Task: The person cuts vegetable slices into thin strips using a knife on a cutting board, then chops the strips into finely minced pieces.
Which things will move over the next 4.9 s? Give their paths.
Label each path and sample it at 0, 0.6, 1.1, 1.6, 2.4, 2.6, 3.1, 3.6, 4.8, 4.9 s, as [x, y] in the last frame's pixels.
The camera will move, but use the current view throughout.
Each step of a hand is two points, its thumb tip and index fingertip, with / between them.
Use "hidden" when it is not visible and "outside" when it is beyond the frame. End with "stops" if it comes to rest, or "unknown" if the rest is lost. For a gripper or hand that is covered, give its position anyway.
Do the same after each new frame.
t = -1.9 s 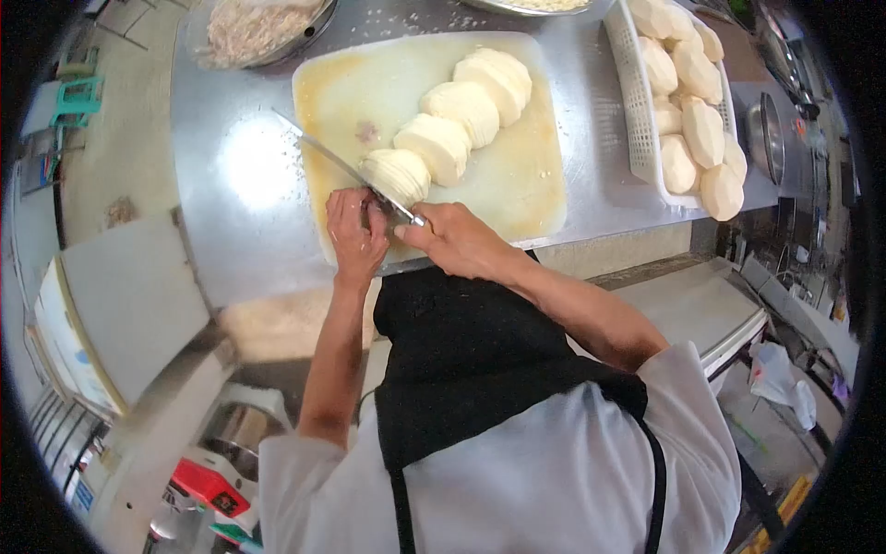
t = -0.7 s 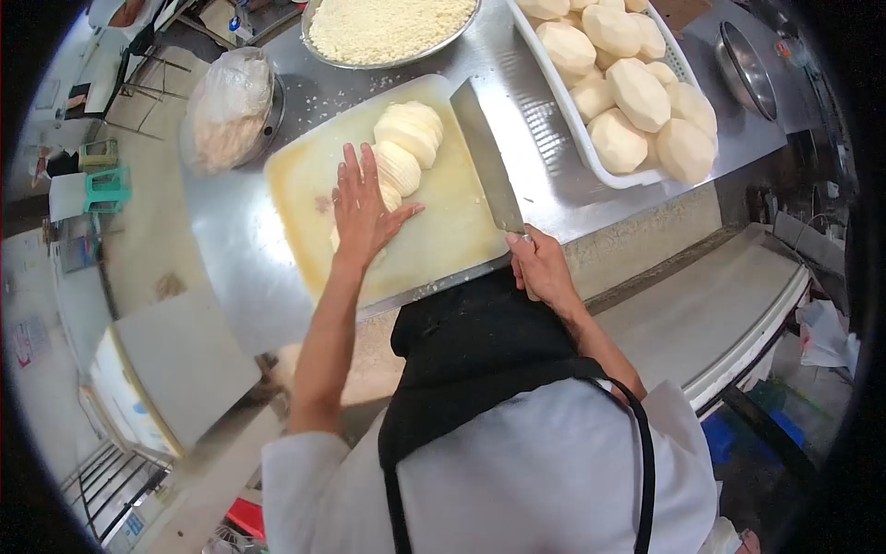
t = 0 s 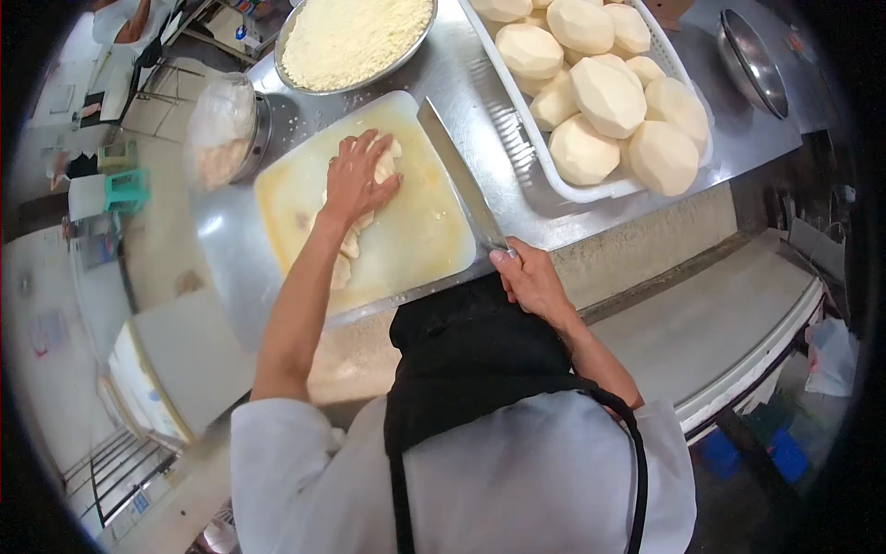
steel cleaver: [460, 177] [427, 168] [384, 175] [380, 175] [362, 174] [353, 169] [349, 165] [349, 164] [333, 170] [343, 169]
sliced peeled potato: [379, 162] [369, 183] [359, 201] stops
sliced peeled potato: [363, 216] [363, 216] [363, 216] [333, 224] [338, 235] stops
sliced peeled potato: [347, 244] [347, 244] [347, 244] [297, 256] [311, 245] stops
sliced peeled potato: [338, 271] [338, 271] [316, 282] [319, 281] stops
left hand: [397, 178]/[390, 140] [386, 207]/[369, 150] [328, 283]/[290, 247] [338, 247]/[318, 220] [365, 196]/[364, 173] [363, 196]/[363, 174] [361, 195]/[358, 174] [359, 194]/[354, 172] [353, 199]/[352, 179] [353, 201]/[351, 179]
right hand: [492, 253]/[492, 258] [455, 228]/[470, 226] [417, 232]/[437, 224] [410, 230]/[431, 222] [396, 231]/[412, 220] [386, 226]/[404, 222] [378, 221]/[398, 219] [378, 218]/[398, 212] [366, 224]/[386, 221] [373, 223]/[392, 221]

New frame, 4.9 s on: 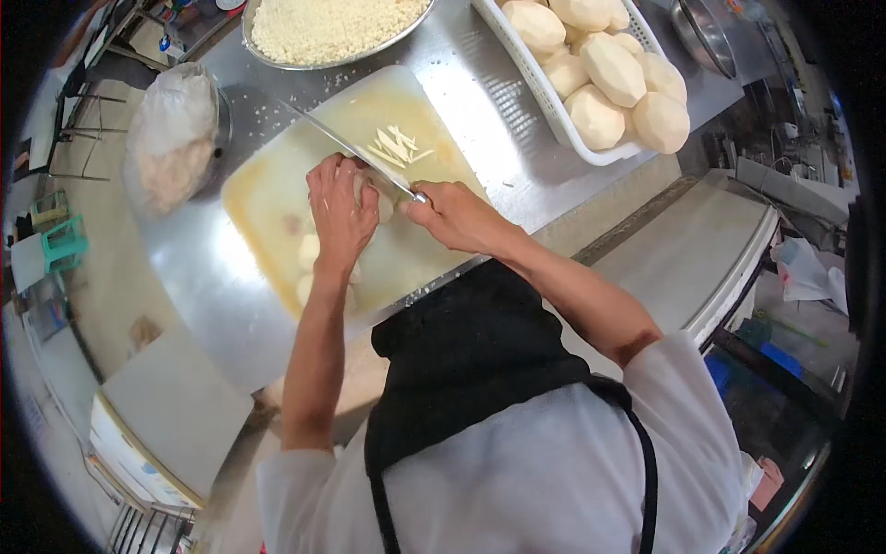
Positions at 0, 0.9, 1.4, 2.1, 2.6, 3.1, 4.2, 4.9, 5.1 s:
steel cleaver: [356, 151] [353, 157] [358, 157] [389, 154] [381, 170] [371, 188] [388, 203] [426, 162] [438, 145]
pile of thin potato strips: [396, 147] [396, 147] [396, 147] [418, 166] [392, 155] [403, 143] [414, 154] [427, 169] [441, 165]
left hand: [365, 189]/[361, 164] [363, 187]/[354, 161] [361, 187]/[355, 166] [356, 180]/[346, 166] [388, 169]/[377, 164] [405, 131]/[413, 123] [383, 109]/[385, 95] [417, 233]/[402, 211] [415, 229]/[405, 224]
right hand: [408, 209]/[418, 206] [405, 214]/[418, 212] [403, 211]/[410, 208] [451, 219]/[460, 199] [431, 225]/[436, 205] [429, 238]/[431, 219] [448, 255]/[452, 236] [481, 231]/[476, 207] [490, 219]/[487, 196]

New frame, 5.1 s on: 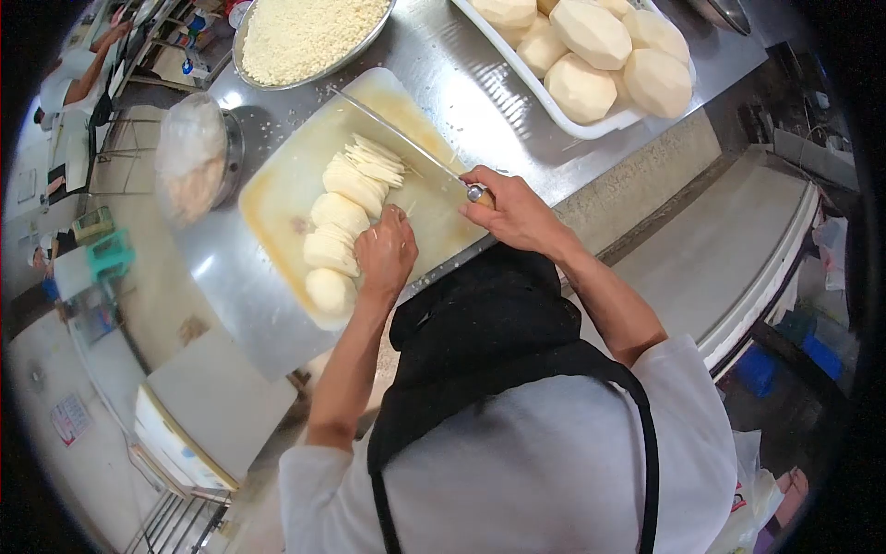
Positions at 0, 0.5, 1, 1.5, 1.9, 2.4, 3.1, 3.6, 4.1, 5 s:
steel cleaver: [406, 140] [445, 121] [486, 104] [416, 148] [371, 175] [354, 186] [327, 177] [333, 169] [327, 171] [328, 178]
left hand: [406, 222]/[397, 218] [374, 160]/[378, 152] [443, 157]/[440, 150] [323, 143]/[323, 138] [348, 200]/[347, 184] [349, 194]/[348, 176] [348, 198]/[343, 180] [345, 199]/[338, 182] stops
right hand: [465, 207]/[465, 184] [490, 202]/[492, 186] [518, 202]/[521, 182] [464, 220]/[470, 200] [433, 241]/[439, 224] [412, 247]/[426, 236] [376, 226]/[397, 222] [381, 215]/[394, 204] [374, 219]/[390, 212] [371, 227]/[388, 209]

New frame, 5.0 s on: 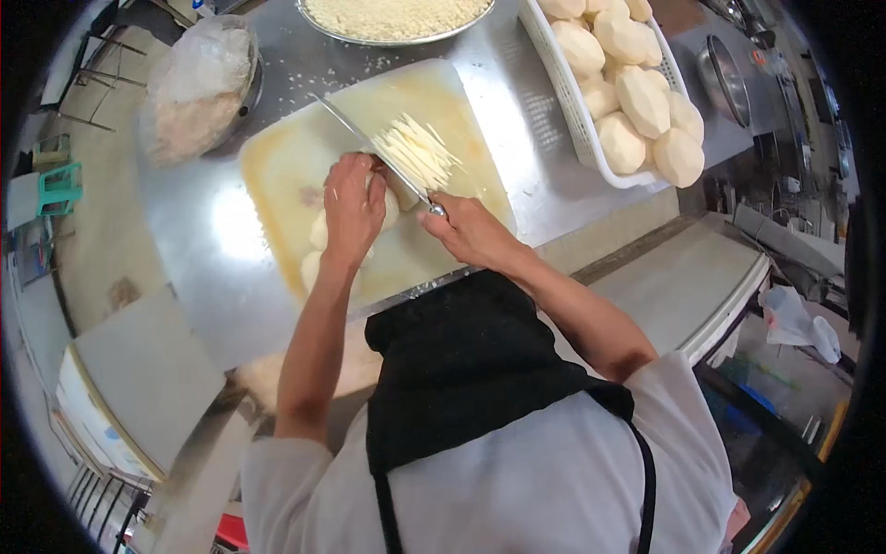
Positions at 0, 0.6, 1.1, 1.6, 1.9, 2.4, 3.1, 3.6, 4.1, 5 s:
steel cleaver: [377, 152] [383, 156] [372, 157] [370, 162] [372, 156] [368, 162] [362, 165] [362, 173] [363, 171] [355, 172]
left hand: [380, 180]/[379, 160] [375, 192]/[369, 169] [379, 191]/[371, 170] [379, 187]/[370, 169] [374, 205]/[377, 183] [377, 207]/[374, 184] [373, 201]/[366, 176] [374, 203]/[368, 184] [368, 211]/[372, 191] [366, 205]/[365, 183]
right hand: [419, 217]/[427, 203] [426, 226]/[435, 221] [418, 219]/[434, 218] [420, 224]/[432, 225] [419, 221]/[427, 212] [417, 226]/[425, 213] [412, 225]/[424, 223] [416, 240]/[427, 234] [412, 243]/[427, 244] [404, 236]/[416, 234]

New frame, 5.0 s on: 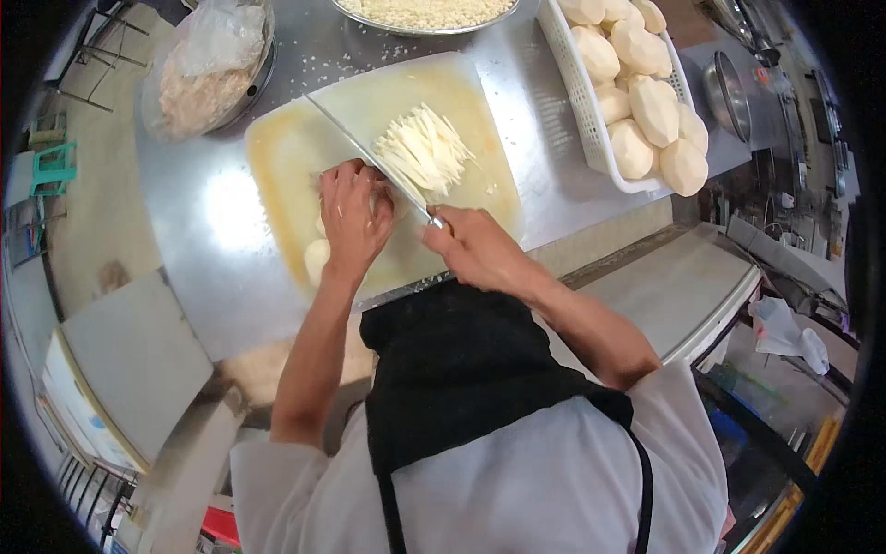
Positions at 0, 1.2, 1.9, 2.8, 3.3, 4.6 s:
steel cleaver: [372, 158] [365, 164] [367, 160] [362, 163] [360, 163] [351, 171]
left hand: [379, 193]/[380, 171] [369, 204]/[373, 179] [369, 204]/[372, 182] [367, 200]/[368, 180] [366, 207]/[366, 189] [362, 200]/[361, 182]
right hand: [421, 226]/[430, 225] [418, 241]/[426, 221] [412, 231]/[423, 229] [409, 233]/[416, 233] [409, 231]/[411, 217] [400, 237]/[406, 218]

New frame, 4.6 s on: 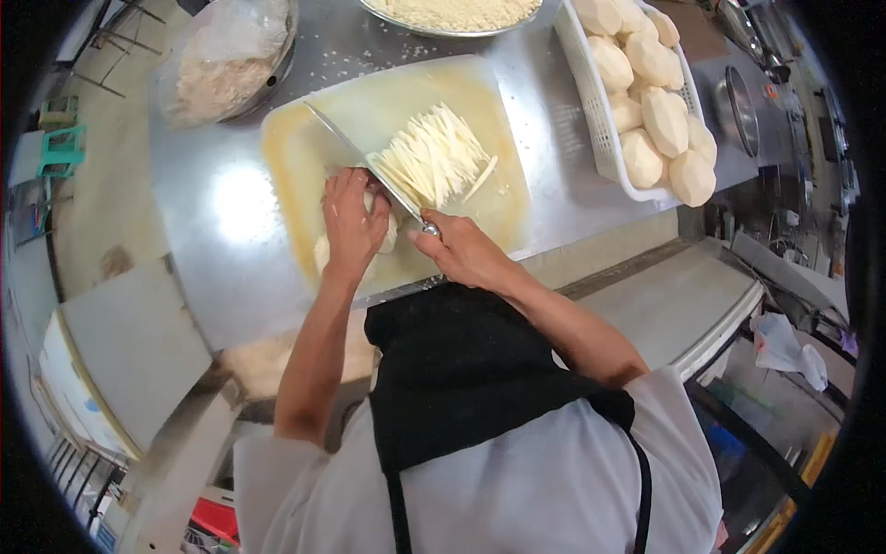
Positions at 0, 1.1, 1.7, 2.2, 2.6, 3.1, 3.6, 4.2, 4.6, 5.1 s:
steel cleaver: [368, 165] [361, 173] [360, 174] [360, 183] [356, 174] [354, 179] [354, 177] [352, 187] [351, 189] [349, 194]
left hand: [378, 194]/[377, 177] [378, 218]/[375, 199] [380, 216]/[373, 196] [374, 228]/[370, 205] [374, 228]/[370, 203] [374, 227]/[369, 203] [371, 224]/[366, 201] [358, 225]/[358, 205] stops
right hand: [414, 232]/[420, 215] [414, 246]/[425, 243] [413, 249]/[422, 242] [415, 257]/[426, 246] [403, 246]/[416, 229] [407, 253]/[420, 239] [404, 254]/[417, 246] [404, 263]/[417, 255] [399, 254]/[411, 247] [406, 272]/[416, 257]

